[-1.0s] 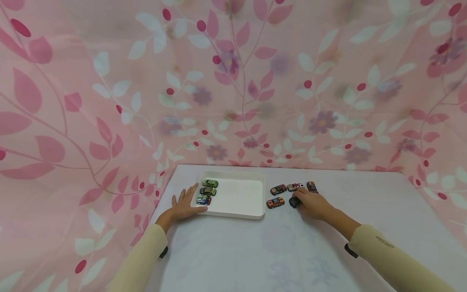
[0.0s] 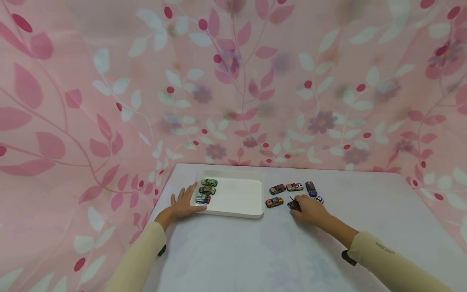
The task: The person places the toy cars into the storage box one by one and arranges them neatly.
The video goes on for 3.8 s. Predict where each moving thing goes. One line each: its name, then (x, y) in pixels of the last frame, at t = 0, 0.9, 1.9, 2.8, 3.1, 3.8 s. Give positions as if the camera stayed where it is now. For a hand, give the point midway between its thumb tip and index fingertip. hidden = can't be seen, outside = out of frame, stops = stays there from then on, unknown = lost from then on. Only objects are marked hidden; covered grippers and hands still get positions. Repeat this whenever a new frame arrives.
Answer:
dark green toy tank: (295, 205) (270, 190) (233, 199) (225, 200) stops
right hand: (293, 208) (268, 193) (230, 201) (221, 203) stops

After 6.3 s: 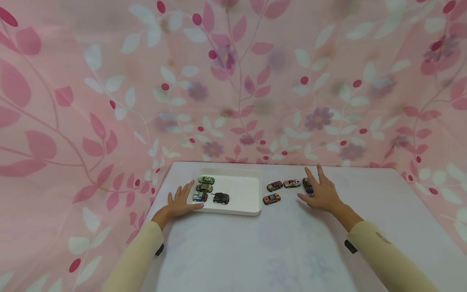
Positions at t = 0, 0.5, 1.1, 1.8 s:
white and blue toy car: (315, 198) (315, 198) (306, 206) (290, 192)
right hand: (301, 182) (316, 195) (302, 209) (290, 194)

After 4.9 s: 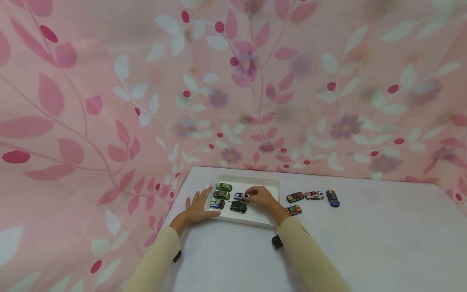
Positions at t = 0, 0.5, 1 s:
right hand: (243, 197) (243, 190) (255, 184)

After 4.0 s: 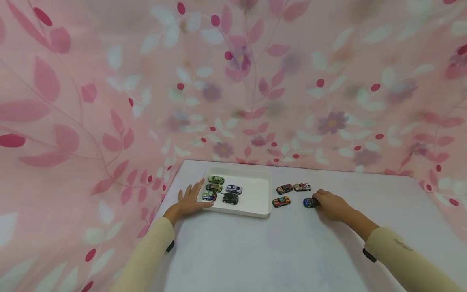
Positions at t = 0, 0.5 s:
dark blue and orange toy car: (312, 202) (290, 181)
right hand: (314, 204) (291, 184)

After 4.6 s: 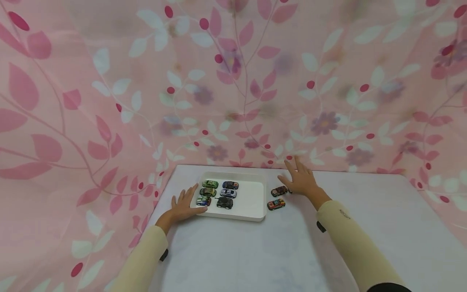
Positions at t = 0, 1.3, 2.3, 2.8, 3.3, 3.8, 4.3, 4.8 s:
white and red toy car: hidden (296, 189) (309, 186) (307, 185) (299, 181) (293, 181) (276, 181) (256, 190)
right hand: (281, 169) (293, 186) (310, 190) (310, 188) (300, 185) (295, 184) (277, 185) (257, 193)

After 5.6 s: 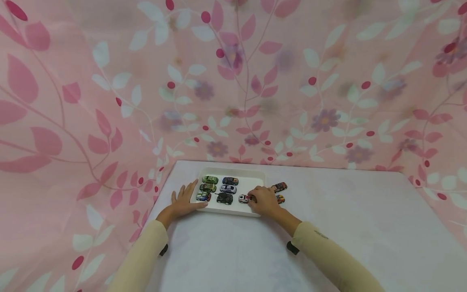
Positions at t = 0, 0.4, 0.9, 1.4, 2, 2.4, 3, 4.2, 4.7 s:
dark red multicolored toy car: (279, 187) (279, 187) (279, 187) (279, 187) (279, 187) (279, 187) (279, 187) (286, 184) (294, 184)
right hand: (247, 201) (246, 202) (246, 201) (245, 200) (247, 190) (269, 180) (283, 178) (281, 186) (290, 184)

